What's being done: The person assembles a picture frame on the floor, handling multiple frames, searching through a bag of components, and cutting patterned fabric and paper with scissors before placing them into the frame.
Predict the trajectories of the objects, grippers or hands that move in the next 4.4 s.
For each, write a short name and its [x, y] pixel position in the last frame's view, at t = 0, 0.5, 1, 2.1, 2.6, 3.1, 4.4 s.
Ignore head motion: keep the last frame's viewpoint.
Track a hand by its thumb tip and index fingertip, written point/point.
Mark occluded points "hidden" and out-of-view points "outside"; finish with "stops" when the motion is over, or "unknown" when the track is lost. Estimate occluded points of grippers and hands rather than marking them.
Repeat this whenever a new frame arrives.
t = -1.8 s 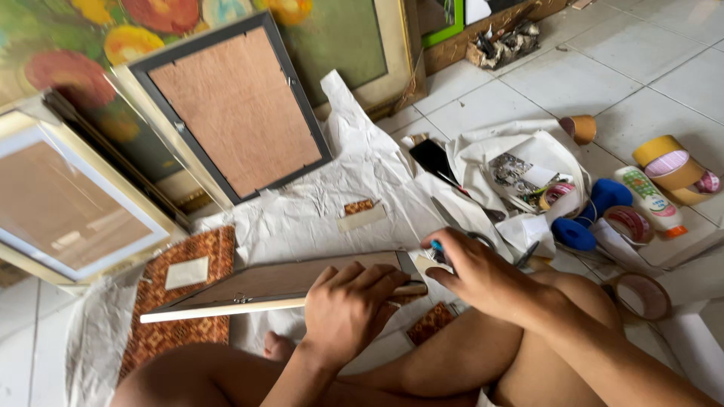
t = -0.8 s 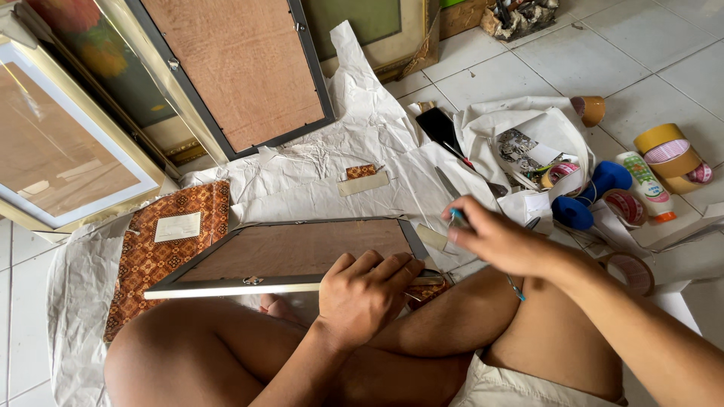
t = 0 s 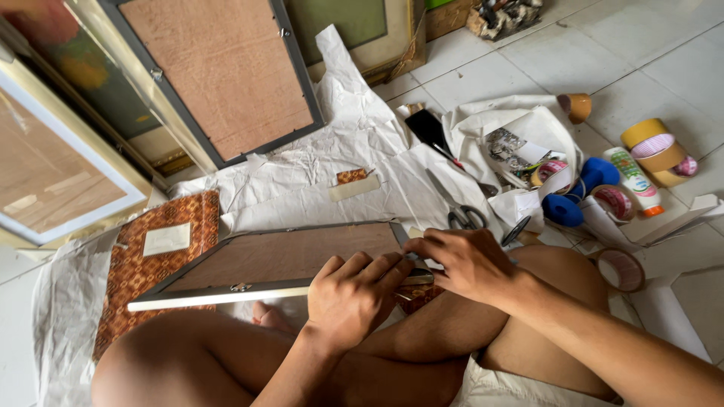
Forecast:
gold picture frame with white mat: [278, 265] [320, 198] [332, 213] stops
small metal stapler with blue tip: [420, 269] [428, 168] [434, 185] [413, 192] [410, 191] [365, 193] [384, 200]
left hand: [395, 275]/[408, 263] [328, 225]/[351, 214] [348, 222]/[339, 205] [403, 202]/[406, 210] [403, 198]/[407, 206] [350, 177]/[369, 182] [378, 181]/[387, 197]
right hand: [438, 267]/[407, 246] [407, 165]/[418, 182] [419, 184]/[436, 172] [418, 197]/[427, 192] [417, 190]/[431, 185] [386, 224]/[383, 213] [397, 212]/[395, 214]

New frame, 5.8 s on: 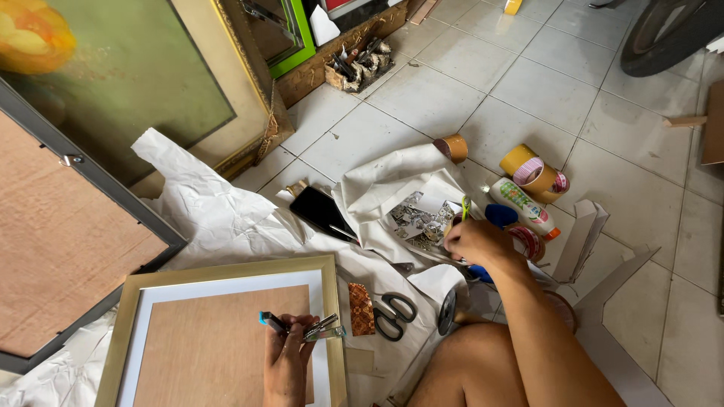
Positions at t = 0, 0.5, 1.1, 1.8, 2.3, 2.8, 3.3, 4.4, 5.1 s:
white cloth bag: [402, 198] [402, 198] [406, 202] [400, 189] [401, 194] [388, 198] [385, 193] [400, 199] [404, 193]
right hand: [447, 244]/[445, 251] [437, 221]/[434, 223] [458, 206]/[447, 185] [353, 238]/[345, 219] [438, 231]/[416, 246] [378, 143]/[382, 158] [417, 175]/[390, 188] [393, 256]/[394, 249] [418, 224]/[403, 207]

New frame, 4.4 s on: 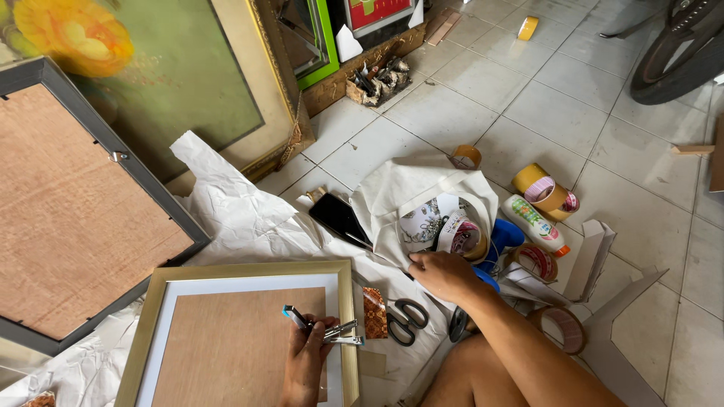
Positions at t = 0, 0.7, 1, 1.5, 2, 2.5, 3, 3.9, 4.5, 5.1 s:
white cloth bag: [419, 209] [421, 204] [415, 206] [418, 196] [418, 195] [406, 198] [403, 205] [425, 211] stops
tan tape roll with pink core: [465, 239] [465, 239] [465, 239] [465, 239] [465, 239] hidden hidden [440, 236] hidden hidden
right hand: [410, 263]/[410, 257] [434, 235]/[420, 218] [441, 210]/[435, 212] [367, 195]/[361, 192] [433, 223]/[420, 219] [407, 160]/[388, 162] [393, 199]/[387, 190] [421, 242]/[450, 236] [468, 334]/[446, 283] [499, 276]/[486, 271]

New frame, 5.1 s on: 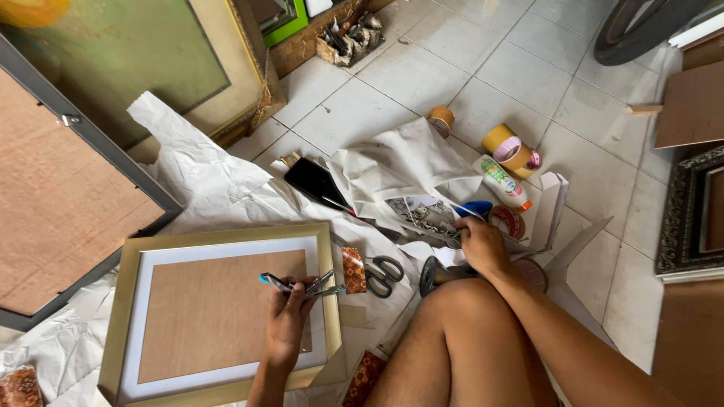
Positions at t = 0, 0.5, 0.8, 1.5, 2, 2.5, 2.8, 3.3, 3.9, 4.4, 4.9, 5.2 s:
small green staple box: hidden hidden hidden [429, 203] [424, 209] [432, 212] [434, 210] [441, 206] [451, 198] stops
right hand: [466, 230]/[455, 225] [469, 240]/[453, 230] [451, 235]/[450, 223] [431, 198]/[433, 194] [374, 275]/[394, 262] [417, 215]/[426, 213] [406, 211]/[413, 204] [432, 210]/[430, 205] [419, 219]/[420, 215] [384, 271]/[379, 250] [402, 244]/[396, 230] [440, 223]/[424, 220]

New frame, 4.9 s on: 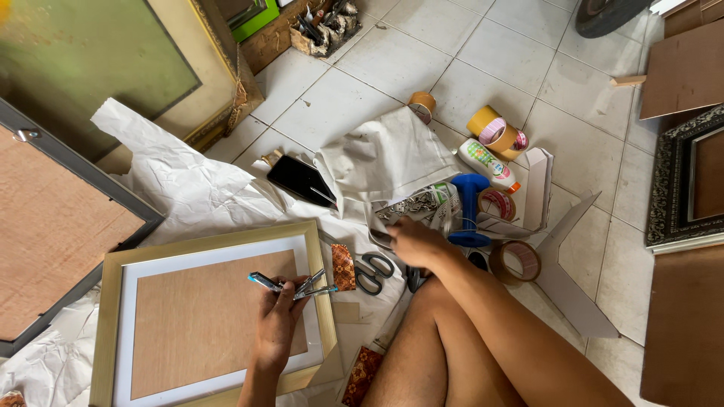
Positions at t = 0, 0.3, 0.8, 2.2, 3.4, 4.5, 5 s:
right hand: [392, 239]/[385, 225] [429, 215]/[413, 213] [407, 212]/[406, 208] [429, 212]/[422, 212] [437, 196]/[424, 183] [397, 227]/[395, 228] [432, 188]/[429, 181]

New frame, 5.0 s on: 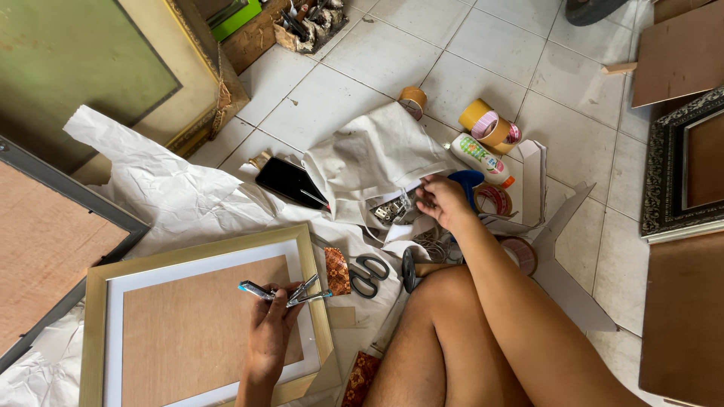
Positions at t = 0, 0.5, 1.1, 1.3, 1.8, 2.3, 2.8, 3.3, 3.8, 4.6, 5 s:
small metal stapler with blue tip: [283, 296] [281, 298] [282, 295] [282, 294] [282, 297] [278, 298] [280, 297] [282, 296] [294, 294] [293, 276] [293, 276]
white cloth bag: [373, 158] [364, 157] [362, 151] [360, 150] [362, 151] [359, 156] [368, 156] [373, 156] [370, 165] [378, 152] [377, 156]
left hand: [280, 293]/[282, 290] [279, 294]/[283, 292] [280, 291]/[282, 287] [279, 291]/[280, 289] [281, 292]/[280, 287] [277, 295]/[279, 290] [279, 293]/[276, 288] [279, 292]/[281, 289] [301, 298]/[274, 267] [372, 234]/[372, 221] [375, 236]/[372, 225]
right hand: [426, 186]/[422, 179] [410, 171]/[404, 146] [410, 159]/[411, 139] [404, 161]/[398, 133] [410, 133]/[387, 110] [406, 146]/[403, 148] [406, 158]/[410, 154] [419, 184]/[404, 189] [408, 156]/[404, 159] [409, 177]/[408, 180] [387, 202]/[382, 202]

